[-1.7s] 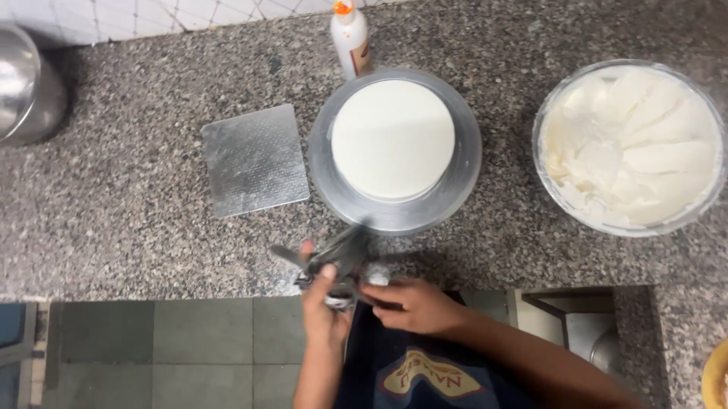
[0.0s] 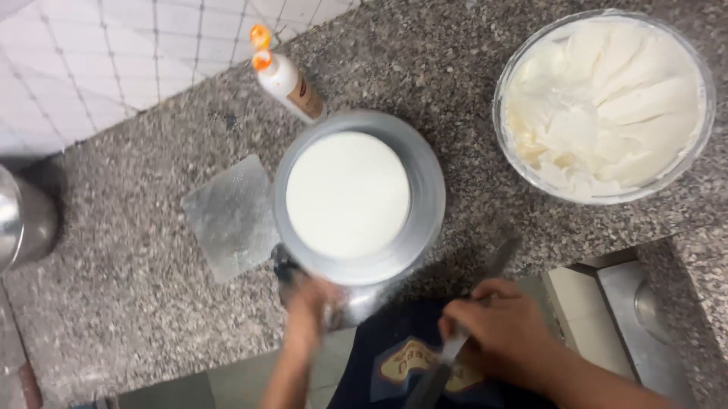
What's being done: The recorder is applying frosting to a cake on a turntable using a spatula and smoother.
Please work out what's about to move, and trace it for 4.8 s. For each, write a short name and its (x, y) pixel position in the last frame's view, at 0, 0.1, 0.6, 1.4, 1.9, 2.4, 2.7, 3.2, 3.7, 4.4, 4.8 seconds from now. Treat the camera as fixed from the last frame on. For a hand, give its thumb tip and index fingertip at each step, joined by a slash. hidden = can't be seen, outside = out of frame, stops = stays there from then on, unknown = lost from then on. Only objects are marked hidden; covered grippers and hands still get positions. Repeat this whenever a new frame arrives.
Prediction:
long metal spatula with black handle: (460, 337) (442, 347) (412, 300) (407, 301) (407, 301) (409, 305) (483, 217) (624, 206) (565, 301) (486, 275) (483, 275)
dark crumpled cloth: (289, 273) (313, 292) stops
round white frosted cake: (348, 194) (344, 217) (350, 200) (350, 200) (350, 200) (350, 200) (350, 200) (350, 200) (359, 211) stops
round metal turntable: (358, 198) (356, 217) (360, 199) (360, 199) (360, 199) (360, 199) (360, 199) (360, 199) (368, 208) stops
left hand: (307, 289)/(322, 283) (338, 345)/(345, 341) (395, 335)/(385, 315) (394, 333)/(381, 319) (395, 328)/(382, 317) (392, 334)/(384, 313) (427, 333)/(434, 285) (421, 315)/(418, 297) (282, 254)/(309, 246) (348, 300)/(357, 297) (378, 315)/(374, 312)
right hand: (455, 338)/(459, 327) (434, 354)/(428, 329) (395, 333)/(379, 301) (388, 329)/(375, 301) (390, 330)/(378, 301) (393, 333)/(383, 303) (463, 252)/(453, 220) (579, 248)/(639, 216) (561, 334)/(567, 293) (495, 296)/(482, 271) (495, 302)/(482, 270)

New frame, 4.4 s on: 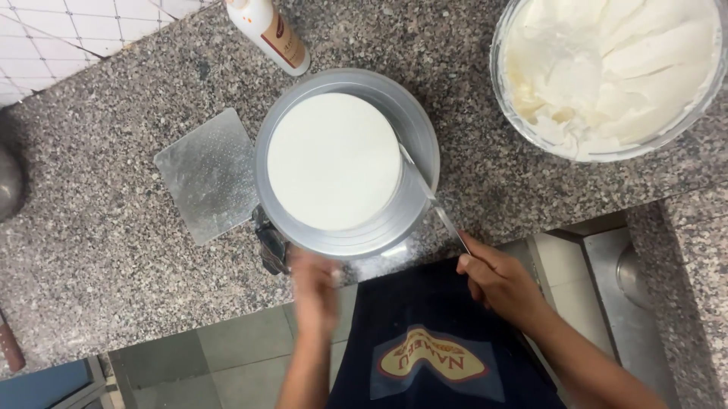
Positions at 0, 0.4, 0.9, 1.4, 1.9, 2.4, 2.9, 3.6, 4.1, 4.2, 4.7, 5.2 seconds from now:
long metal spatula with black handle: (461, 239) (458, 238) (474, 246) (558, 239) (573, 282) (312, 208) (305, 187) (332, 186) (340, 192) (337, 193) (420, 216) (534, 248)
round white frosted cake: (333, 161) (331, 163) (347, 158) (343, 160) (336, 144) (356, 127) (337, 141) (343, 136) (352, 126) (350, 126) (363, 124) (352, 132)
round metal turntable: (347, 162) (344, 164) (358, 161) (352, 164) (344, 148) (362, 136) (355, 153) (357, 150) (363, 141) (359, 140) (368, 134) (359, 142)
left hand: (322, 262)/(331, 260) (353, 278)/(349, 275) (382, 287)/(386, 266) (360, 248)/(362, 234) (384, 232)/(397, 231) (392, 220)/(407, 204) (329, 214)/(327, 192) (350, 214)/(339, 187) (316, 195)/(310, 177) (342, 205)/(333, 181) (272, 148)/(290, 137) (282, 74)/(299, 79)
right hand: (467, 259)/(457, 235) (467, 265)/(457, 233) (491, 274)/(480, 243) (573, 238)/(563, 221) (565, 290)/(571, 258) (339, 237)/(321, 226) (337, 207)/(323, 210) (358, 205)/(347, 206) (361, 210)/(349, 205) (358, 211)/(348, 206) (423, 256)/(402, 229) (535, 290)/(537, 242)

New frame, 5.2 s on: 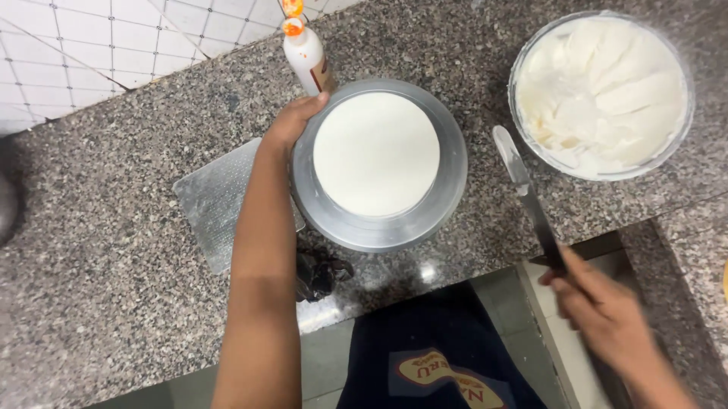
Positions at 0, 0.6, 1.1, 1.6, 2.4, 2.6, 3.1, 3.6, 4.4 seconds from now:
long metal spatula with black handle: (552, 252) (484, 270) (491, 267) (489, 268) (479, 264) (479, 266) (476, 268) (456, 299) (613, 202)
dark crumpled cloth: (317, 275) (317, 275) (317, 275) (317, 275) (317, 275) (317, 275) (317, 275) (317, 275) (343, 269)
round white frosted cake: (377, 153) (408, 170) stops
round metal turntable: (379, 165) (407, 177) stops
left hand: (323, 95)/(333, 104) (478, 292)/(486, 274) (505, 285)/(513, 274) (502, 285)/(510, 277) (494, 282)/(507, 270) (493, 283)/(506, 271) (488, 289)/(501, 273) (457, 307)/(463, 292) (364, 279)/(333, 256)
right hand: (556, 291)/(554, 247) (497, 309)/(492, 262) (498, 312)/(496, 265) (498, 315)/(492, 262) (493, 317)/(485, 263) (494, 317)/(484, 264) (494, 315)/(485, 267) (493, 335)/(471, 292) (591, 233)/(620, 210)

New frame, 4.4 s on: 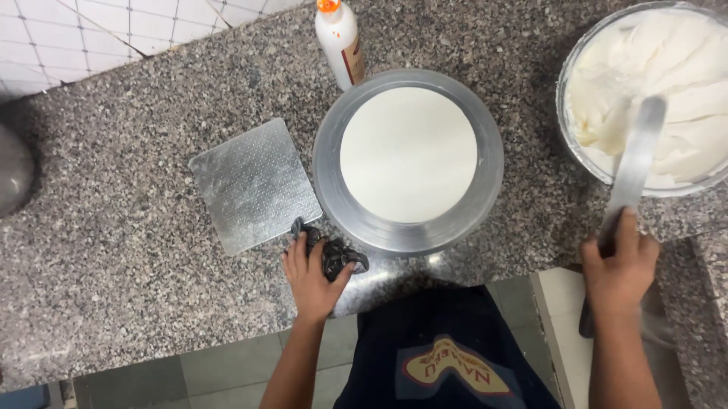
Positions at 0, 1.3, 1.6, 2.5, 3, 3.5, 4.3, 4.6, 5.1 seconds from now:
long metal spatula with black handle: (620, 210) (371, 368) outside (487, 264) (546, 269) (491, 255) (462, 242) (469, 235) (468, 233)
dark crumpled cloth: (330, 254) (188, 321) (222, 284) (220, 282) (208, 268) stops
round white frosted cake: (408, 155) (408, 155) (408, 155) (408, 155) (427, 166) (424, 163) (420, 156) stops
round metal turntable: (408, 161) (408, 161) (408, 161) (408, 161) (424, 171) (425, 168) (420, 166) stops
square silver cake board: (255, 186) (255, 186) (255, 186) (255, 186) (255, 186) (255, 186) (255, 186) (255, 186) (300, 178)
left hand: (352, 265)/(322, 239) (210, 313)/(170, 315) (229, 275)/(199, 280) (263, 288)/(232, 284) (335, 202)/(344, 194) (352, 230)/(362, 224) (387, 248)/(393, 243) (358, 247)/(362, 239) (323, 220)/(258, 210)
right hand: (592, 240)/(626, 220) (417, 399)/(372, 366) outside (475, 349)/(453, 332) (550, 287)/(555, 310) (501, 280)/(508, 299) (467, 253)/(470, 273) (475, 248)/(480, 268) (475, 249)/(479, 266)

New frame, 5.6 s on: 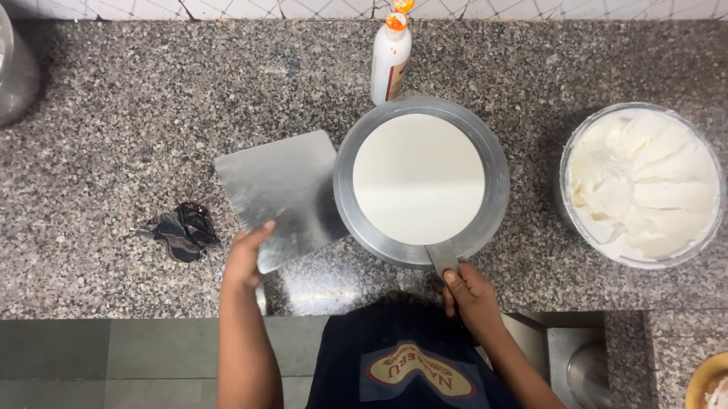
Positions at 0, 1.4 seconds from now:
long metal spatula with black handle: (442, 257) (396, 265)
round white frosted cake: (419, 178) (349, 190)
square silver cake board: (284, 199) (340, 197)
left hand: (271, 226)/(262, 217) (316, 278)/(322, 254)
right hand: (449, 272)/(448, 287) (406, 282)/(409, 297)

